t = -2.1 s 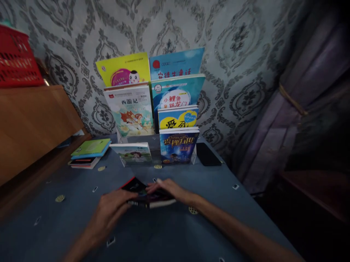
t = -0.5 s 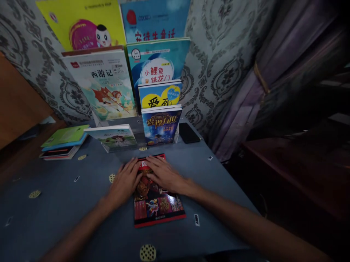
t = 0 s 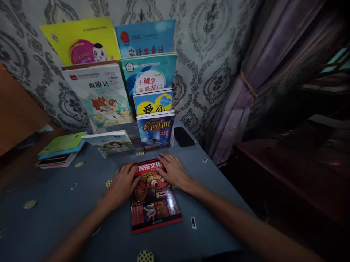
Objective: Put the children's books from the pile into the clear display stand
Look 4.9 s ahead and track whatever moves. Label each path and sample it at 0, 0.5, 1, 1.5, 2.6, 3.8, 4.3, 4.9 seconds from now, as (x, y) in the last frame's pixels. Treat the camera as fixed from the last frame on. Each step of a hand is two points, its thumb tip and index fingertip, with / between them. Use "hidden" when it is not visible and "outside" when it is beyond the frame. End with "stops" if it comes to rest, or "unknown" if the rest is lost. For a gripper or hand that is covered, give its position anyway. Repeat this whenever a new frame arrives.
red book with a mask on the cover: (154, 194) (154, 193) (152, 191) (152, 189) (148, 186) (149, 185) (138, 190) (140, 185)
left hand: (138, 175)/(138, 168) (139, 168)/(139, 163) (141, 159)/(137, 164) (141, 162)/(142, 161) (133, 167)/(134, 156) (135, 167)/(139, 162) (152, 175)/(149, 172) (160, 180)/(154, 183)
right hand: (157, 167)/(157, 157) (156, 169)/(155, 159) (155, 165)/(157, 152) (157, 162)/(158, 159) (144, 173)/(136, 167) (165, 158)/(159, 154) (163, 156)/(159, 158) (168, 155)/(163, 157)

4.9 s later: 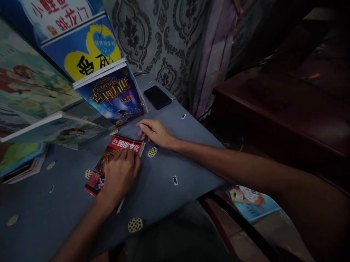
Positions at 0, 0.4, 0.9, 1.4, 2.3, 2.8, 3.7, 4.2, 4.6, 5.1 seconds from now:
left hand: (136, 154)/(133, 159) (136, 154)/(133, 158) (137, 155)/(134, 158) (138, 157)/(134, 154) (128, 154)/(129, 148) (131, 171)/(131, 153) (130, 191)/(135, 176) (129, 189)/(134, 177) (128, 189)/(134, 178) (131, 190)/(134, 178)
right hand: (138, 125)/(135, 129) (138, 124)/(136, 128) (137, 126)/(135, 132) (136, 141)/(137, 143) (138, 141)/(135, 134) (134, 139)/(134, 135) (128, 154)/(123, 154) (126, 159)/(127, 163) (125, 162)/(130, 166) (128, 177)/(128, 181)

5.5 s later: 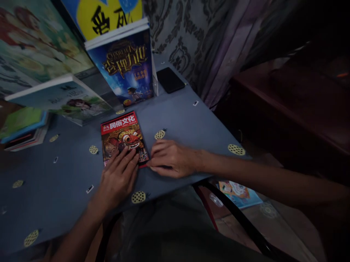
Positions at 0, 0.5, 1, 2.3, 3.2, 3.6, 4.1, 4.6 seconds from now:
red book with a mask on the cover: (123, 143) (122, 143) (121, 143) (119, 140) (108, 139) (104, 140) (20, 107) hidden
left hand: (135, 166)/(141, 156) (135, 167)/(140, 156) (124, 161)/(127, 149) (97, 139)/(100, 134) (69, 141)/(91, 129) (61, 155)/(87, 142) outside unknown
right hand: (150, 168)/(150, 169) (142, 167)/(142, 166) (141, 160)/(134, 146) (141, 159)/(128, 134) (139, 148)/(136, 153) (134, 137)/(134, 130) (82, 104)/(52, 96) unknown

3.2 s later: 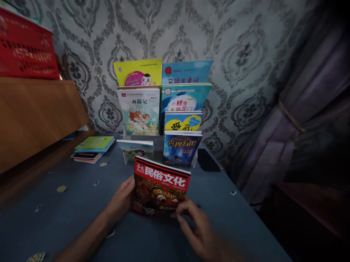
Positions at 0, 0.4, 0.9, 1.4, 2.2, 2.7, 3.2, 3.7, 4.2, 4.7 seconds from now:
red book with a mask on the cover: (159, 191) (155, 190) (147, 157) (130, 86) (136, 119) (136, 119) (137, 128) stops
left hand: (137, 179)/(146, 176) (131, 188)/(142, 185) (118, 161)/(131, 152) (111, 93)/(114, 81) (123, 118)/(126, 112) (124, 119)/(127, 113) (124, 127)/(126, 123) stops
right hand: (180, 214)/(177, 218) (178, 200)/(177, 193) (173, 170)/(164, 163) (151, 102)/(149, 97) (150, 126)/(144, 120) (149, 125)/(144, 119) (149, 130)/(146, 130) (149, 133)/(148, 129) (147, 132)/(148, 122) (146, 135)/(146, 126)

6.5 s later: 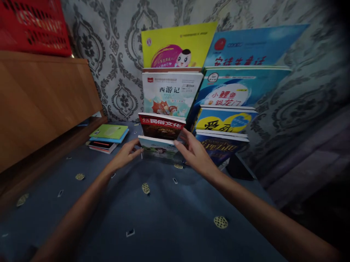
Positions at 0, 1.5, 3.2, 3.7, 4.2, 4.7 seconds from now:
pale green book with a girl on the cover: (159, 148) (162, 116) (163, 115) (167, 124) (201, 139) (222, 151)
left hand: (143, 149)/(144, 148) (144, 116)/(142, 119) (143, 114)/(140, 117) (147, 124)/(144, 126) (179, 139)/(175, 137) (199, 148)/(194, 148)
right hand: (173, 141)/(174, 126) (179, 113)/(174, 102) (184, 109)/(181, 104) (189, 116)/(185, 110) (231, 133)/(226, 123) (256, 150)/(244, 140)

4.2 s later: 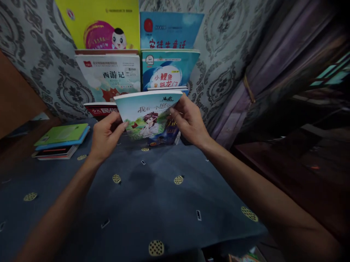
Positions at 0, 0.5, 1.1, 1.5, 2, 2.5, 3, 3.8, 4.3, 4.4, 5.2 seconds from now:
pale green book with a girl on the cover: (149, 118) (168, 125) (169, 125) (164, 131) (165, 129) (168, 130) (174, 148) (176, 146) (176, 144) (177, 144) (235, 119)
left hand: (129, 122)/(128, 122) (150, 127)/(148, 128) (152, 128)/(150, 128) (151, 136)/(147, 138) (152, 134)/(148, 137) (156, 135)/(153, 137) (154, 140)/(155, 141) (150, 138)/(152, 142) (147, 138)/(150, 140) (147, 138)/(150, 140) (176, 124)/(171, 113)
right hand: (168, 108)/(164, 100) (187, 118)/(181, 113) (189, 119)/(182, 113) (176, 137)/(176, 138) (175, 136)/(175, 137) (178, 137)/(177, 137) (182, 134)/(179, 134) (181, 132)/(178, 130) (187, 136)/(182, 131) (188, 141)/(182, 133) unknown

